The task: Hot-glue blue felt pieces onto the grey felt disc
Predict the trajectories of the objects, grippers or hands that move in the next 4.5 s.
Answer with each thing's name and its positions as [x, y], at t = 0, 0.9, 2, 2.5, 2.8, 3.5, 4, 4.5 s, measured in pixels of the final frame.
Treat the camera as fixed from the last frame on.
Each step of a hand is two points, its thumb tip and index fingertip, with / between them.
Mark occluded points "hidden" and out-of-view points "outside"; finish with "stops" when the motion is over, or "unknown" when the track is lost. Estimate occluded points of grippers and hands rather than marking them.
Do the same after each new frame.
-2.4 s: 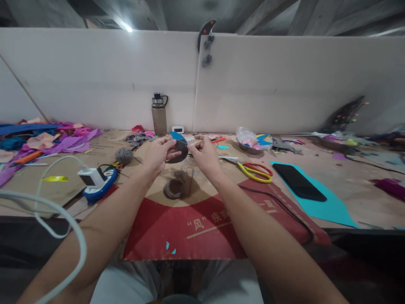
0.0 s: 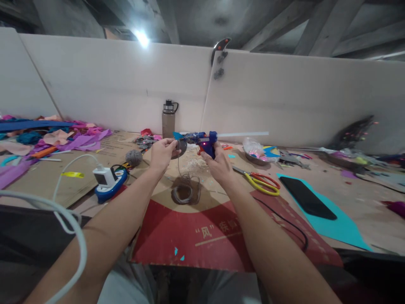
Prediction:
grey felt disc with blue piece: [180, 145] [179, 144] [181, 143] [189, 146] [193, 151] [195, 153] [197, 152] [199, 155]
blue hot glue gun: [208, 141] [208, 140] [209, 163] hidden hidden hidden hidden hidden
left hand: [178, 141]/[178, 142] [179, 140]/[179, 142] [181, 140]/[180, 141] [188, 144]/[187, 145] [193, 147]/[191, 148] [195, 148]/[193, 148] stops
right hand: [203, 151]/[202, 141] [204, 151]/[207, 135] [211, 157]/[216, 158] [196, 148]/[197, 151] [203, 146]/[202, 148] [204, 145]/[201, 146] [203, 146]/[201, 147] [202, 149]/[201, 152]

